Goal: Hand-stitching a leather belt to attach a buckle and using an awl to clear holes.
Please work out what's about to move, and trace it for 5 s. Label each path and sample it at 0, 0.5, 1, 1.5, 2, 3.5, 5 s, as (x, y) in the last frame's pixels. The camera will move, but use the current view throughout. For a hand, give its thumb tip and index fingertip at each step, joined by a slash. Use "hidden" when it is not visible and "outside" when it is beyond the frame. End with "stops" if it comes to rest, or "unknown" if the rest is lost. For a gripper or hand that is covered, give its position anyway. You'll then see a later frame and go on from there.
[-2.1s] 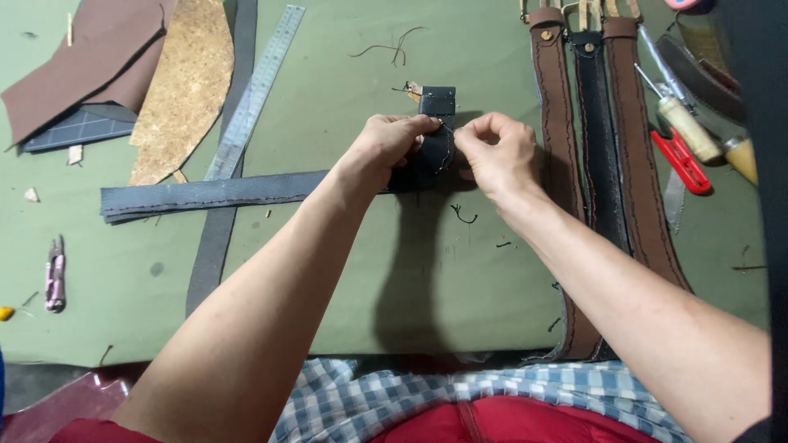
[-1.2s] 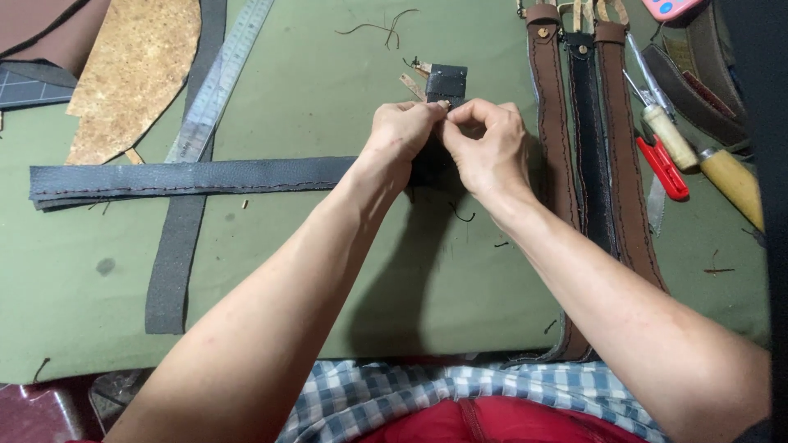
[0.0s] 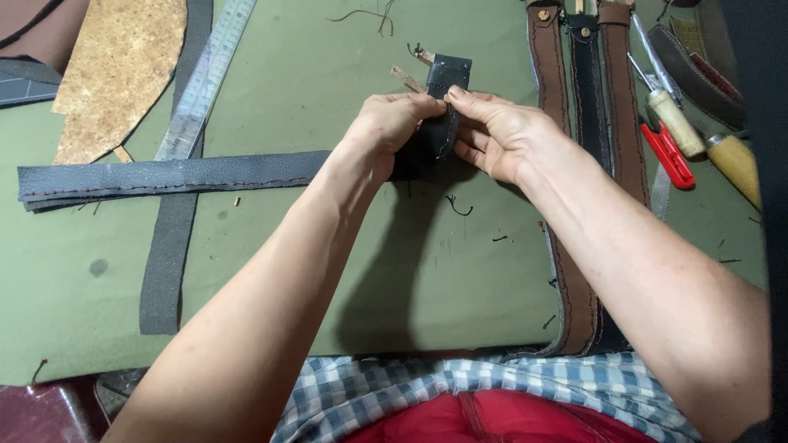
brass belt buckle: (412, 69) (416, 68) (419, 63) (425, 62) (425, 57) hidden (417, 65)
left hand: (446, 104)/(443, 107) (443, 108)/(443, 103) (442, 104)/(443, 96) (448, 99)/(449, 93) (438, 113)/(437, 111) (445, 91)/(447, 93) (448, 105)/(435, 122)
right hand: (443, 86)/(461, 94) (439, 97)/(455, 98) (441, 97)/(452, 103) (445, 98)/(453, 102) (450, 100)/(460, 99) (466, 129)/(449, 107) (442, 98)/(459, 100)

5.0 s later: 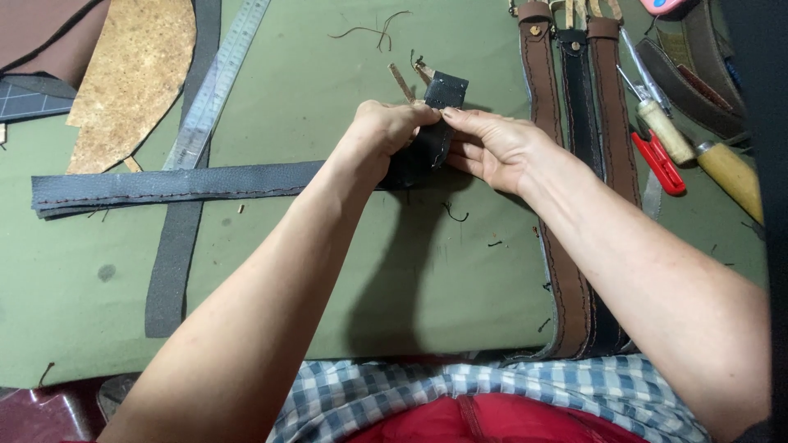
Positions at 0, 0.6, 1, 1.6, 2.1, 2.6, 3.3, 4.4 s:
left hand: (441, 115)/(429, 131) (443, 114)/(431, 121) (442, 114)/(430, 120) (445, 116)/(435, 121) (439, 114)/(436, 123) (444, 114)/(429, 128) (446, 118)/(433, 126) (433, 130)/(425, 122)
right hand: (436, 108)/(453, 110) (456, 123)/(462, 118) (452, 104)/(458, 115) (461, 118)/(462, 127) (441, 121)/(441, 132) (441, 105)/(450, 124) (437, 112)/(450, 121) (441, 112)/(449, 120)

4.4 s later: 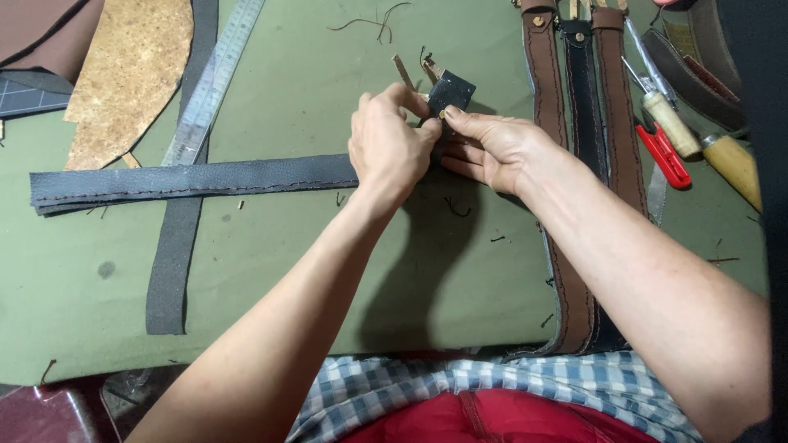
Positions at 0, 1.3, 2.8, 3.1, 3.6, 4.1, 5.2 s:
left hand: (432, 125)/(424, 117) (434, 100)/(431, 113) (435, 124)/(436, 114) (432, 122)/(435, 111) (435, 119)/(428, 116) (436, 118)/(428, 115) (458, 115)/(428, 132)
right hand: (440, 107)/(448, 116) (436, 116)/(445, 128) (435, 108)/(447, 122) (437, 121)/(444, 120) (436, 123)/(445, 119) (432, 130)/(451, 120) (428, 130)/(444, 119)

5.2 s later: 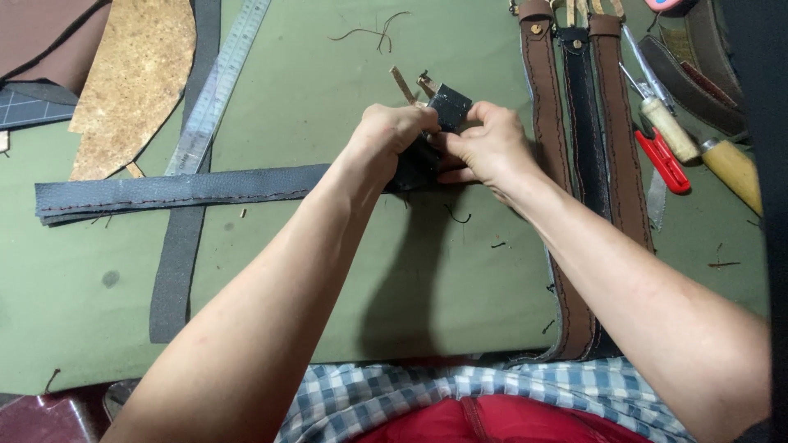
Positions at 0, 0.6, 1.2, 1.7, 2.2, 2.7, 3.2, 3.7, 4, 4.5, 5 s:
left hand: (458, 122)/(429, 139) (439, 131)/(423, 129) (448, 137)/(433, 134) (439, 133)/(427, 129) (442, 127)/(427, 128) (441, 129)/(420, 132) (435, 126)/(421, 126) (435, 133)/(420, 134) (436, 134)/(421, 132) (432, 130)/(421, 126) (429, 126)/(422, 123)
right hand: (428, 137)/(444, 126) (442, 119)/(451, 124) (441, 125)/(453, 133) (438, 127)/(457, 134) (433, 128)/(454, 134) (436, 128)/(455, 134) (431, 129)/(451, 127) (441, 132)/(444, 130) stops

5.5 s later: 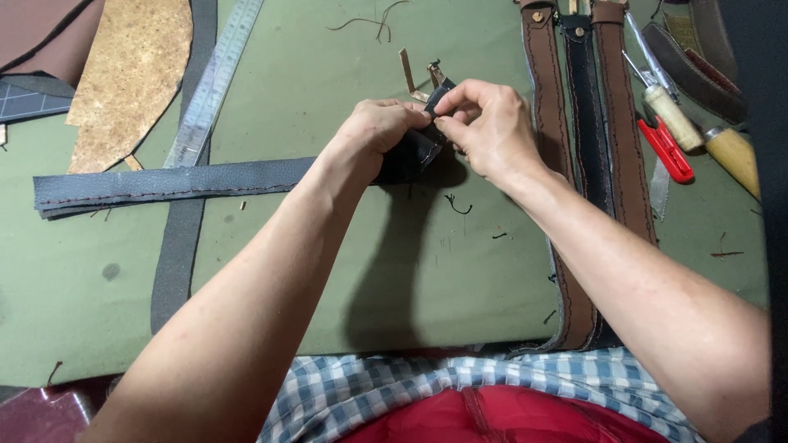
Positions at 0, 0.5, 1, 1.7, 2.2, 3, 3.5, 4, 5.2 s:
right hand: (438, 125)/(438, 113) (448, 125)/(438, 115) (444, 120)/(436, 114) (438, 124)/(440, 127) (435, 114)/(441, 113) (454, 101)/(439, 104) (439, 129)/(434, 123) (453, 125)/(454, 126) (450, 124)/(450, 127)

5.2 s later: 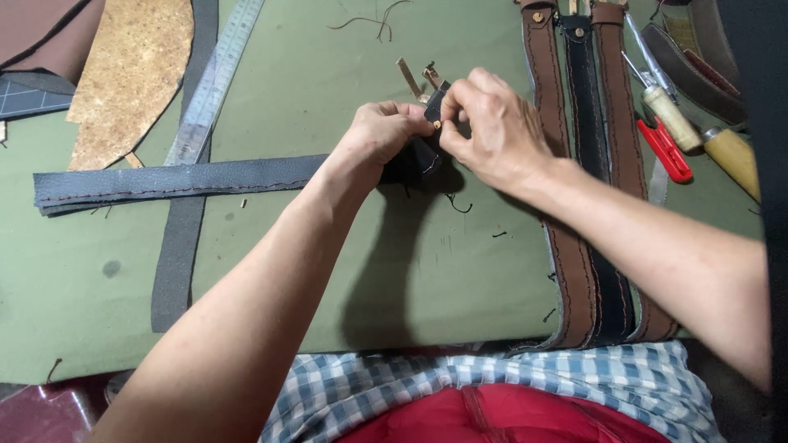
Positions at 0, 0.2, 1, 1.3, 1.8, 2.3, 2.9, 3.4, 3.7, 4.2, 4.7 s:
black stitched leather belt: (292, 172) (292, 172) (296, 172) (296, 172) (299, 171) (305, 174) (275, 190) (253, 195) (255, 189) (267, 183) (276, 182)
brass belt buckle: (420, 80) (419, 80) (414, 76) (408, 74) (389, 66) (397, 74) (414, 85) (398, 91) (397, 105) (401, 101) (405, 100)
small brass screw rivet: (437, 124) (436, 124) hidden hidden hidden hidden (461, 111) (446, 117) (450, 113) (453, 112) (449, 117)
left hand: (431, 131)/(423, 118) (435, 128)/(426, 119) (429, 122)/(424, 114) (425, 122)/(422, 117) (436, 100)/(404, 94) (458, 111)/(426, 106) (383, 84)/(403, 101) (387, 60)/(402, 90) (364, 91)/(378, 100) (401, 83)/(401, 66) (414, 82)/(416, 73)
right hand: (453, 122)/(453, 125) (448, 131)/(452, 129) (442, 132)/(440, 133) (445, 130)/(435, 128) (438, 90)/(444, 112) (447, 92)/(460, 104) (458, 95)/(463, 105) (450, 105)/(453, 116) (455, 99)/(467, 116) (456, 99)/(462, 107) (450, 106)/(454, 113)

